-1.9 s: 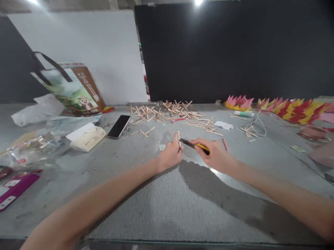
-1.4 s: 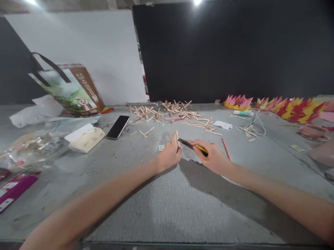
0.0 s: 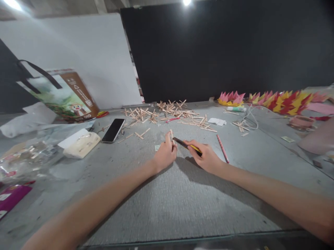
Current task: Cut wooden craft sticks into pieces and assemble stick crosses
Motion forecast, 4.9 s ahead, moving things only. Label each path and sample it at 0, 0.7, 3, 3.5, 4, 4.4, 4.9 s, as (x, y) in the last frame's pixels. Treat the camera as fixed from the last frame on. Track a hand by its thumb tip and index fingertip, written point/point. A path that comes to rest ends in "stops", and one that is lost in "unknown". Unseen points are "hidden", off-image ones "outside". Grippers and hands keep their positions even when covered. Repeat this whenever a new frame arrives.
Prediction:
yellow and black utility knife: (189, 146) (187, 146) (189, 140) (189, 141) (189, 139) (190, 138) (189, 143)
wooden craft stick: (172, 138) (171, 138) (174, 132) (174, 133) (174, 130) (175, 131) (172, 137)
right hand: (194, 149)/(188, 146) (193, 149)/(186, 145) (197, 146)/(190, 139) (196, 147)/(189, 139) (197, 146)/(189, 138) (197, 145)/(191, 137) (196, 148)/(188, 142)

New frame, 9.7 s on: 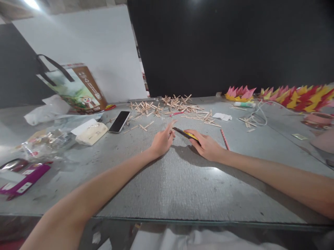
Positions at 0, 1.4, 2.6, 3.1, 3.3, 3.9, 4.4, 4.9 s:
yellow and black utility knife: (187, 135) (193, 128) (194, 125) (196, 126) (196, 126) (202, 121) (198, 138) (198, 138)
wooden craft stick: (172, 131) (170, 130) (182, 141) (182, 141) (182, 144) (184, 147) stops
left hand: (179, 134)/(180, 120) (179, 134)/(179, 131) (183, 141)/(184, 144) (182, 140)/(182, 142) (183, 142)/(182, 144) stops
right hand: (196, 142)/(190, 134) (199, 136)/(197, 127) (200, 131)/(199, 123) (200, 131)/(197, 122) (200, 132)/(197, 123) (208, 121)/(200, 120) (204, 140)/(196, 141) (204, 141)/(196, 142)

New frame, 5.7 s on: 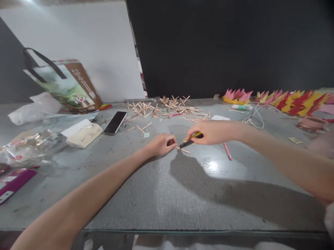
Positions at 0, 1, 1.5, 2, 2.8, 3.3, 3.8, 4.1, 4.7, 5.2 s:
yellow and black utility knife: (191, 139) (181, 139) (180, 139) (180, 140) (181, 140) (180, 140) (182, 140) (179, 140) (182, 141) (178, 141)
left hand: (182, 147)/(180, 148) (181, 145)/(180, 147) (181, 145)/(180, 147) (181, 145)/(178, 147) (181, 145)/(178, 147) (181, 145)/(179, 146) (181, 145)/(179, 146) (180, 145)/(178, 146) (181, 145)/(180, 146) (168, 140)/(169, 144)
right hand: (200, 143)/(194, 145) (188, 138)/(186, 140) (188, 139)/(186, 140) (186, 138)/(184, 140) (189, 138)/(186, 140) (187, 137)/(186, 139) (191, 139)/(186, 142) (186, 139)/(184, 141) (193, 143)/(188, 146) (186, 140)/(183, 142)

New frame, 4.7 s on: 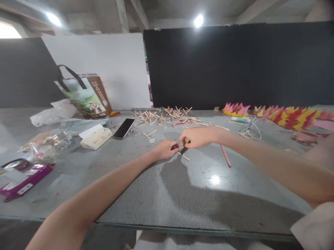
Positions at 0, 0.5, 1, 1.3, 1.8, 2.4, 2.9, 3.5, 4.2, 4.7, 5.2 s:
yellow and black utility knife: (186, 147) (182, 147) (187, 147) (184, 146) (185, 148) (194, 144) (194, 142) (193, 142) (194, 143) (200, 145) (200, 146)
wooden craft stick: (183, 156) (182, 155) (182, 155) (182, 155) (182, 155) (176, 148) (177, 148) (182, 149) (182, 150) (186, 153) (186, 153)
left hand: (184, 151)/(184, 152) (172, 146)/(173, 150) (175, 150)/(176, 155) (175, 148)/(176, 153) (175, 149)/(177, 153) (171, 143)/(174, 138) (179, 145)/(180, 146) (184, 149)/(183, 150) (184, 148)/(184, 149) (184, 151)/(183, 152) (184, 151)/(183, 152)
right hand: (195, 148)/(191, 151) (189, 145)/(187, 147) (197, 150)/(192, 151) (191, 145)/(188, 147) (195, 150)/(191, 151) (201, 147)/(194, 142) (200, 145)/(195, 141) (200, 146)/(195, 142) (201, 144)/(195, 143) (206, 147)/(200, 147) (205, 148)/(199, 148)

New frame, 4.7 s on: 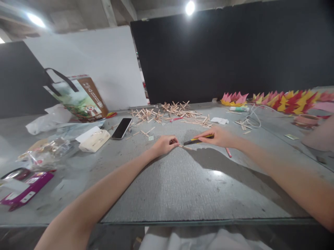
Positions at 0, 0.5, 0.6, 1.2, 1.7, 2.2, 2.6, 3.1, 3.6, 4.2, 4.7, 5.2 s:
yellow and black utility knife: (199, 139) (199, 140) (198, 140) (199, 141) (198, 142) (198, 142) (198, 143) (198, 144) (193, 140) (185, 138) stops
left hand: (184, 146)/(183, 147) (184, 146)/(183, 147) (184, 146)/(183, 147) (184, 146)/(183, 147) (184, 146)/(183, 147) (184, 146)/(183, 147) (184, 146)/(182, 147) (184, 146)/(182, 147) (184, 146)/(183, 147) (181, 139)/(181, 141) stops
right hand: (205, 141)/(199, 141) (204, 141)/(198, 142) (204, 141)/(198, 142) (204, 143)/(198, 142) (204, 143)/(198, 142) (204, 144)/(197, 143) (204, 145)/(196, 144) (204, 146)/(196, 146) (201, 143)/(195, 144) (192, 137)/(196, 139) (189, 136)/(190, 138) (188, 137)/(189, 137)

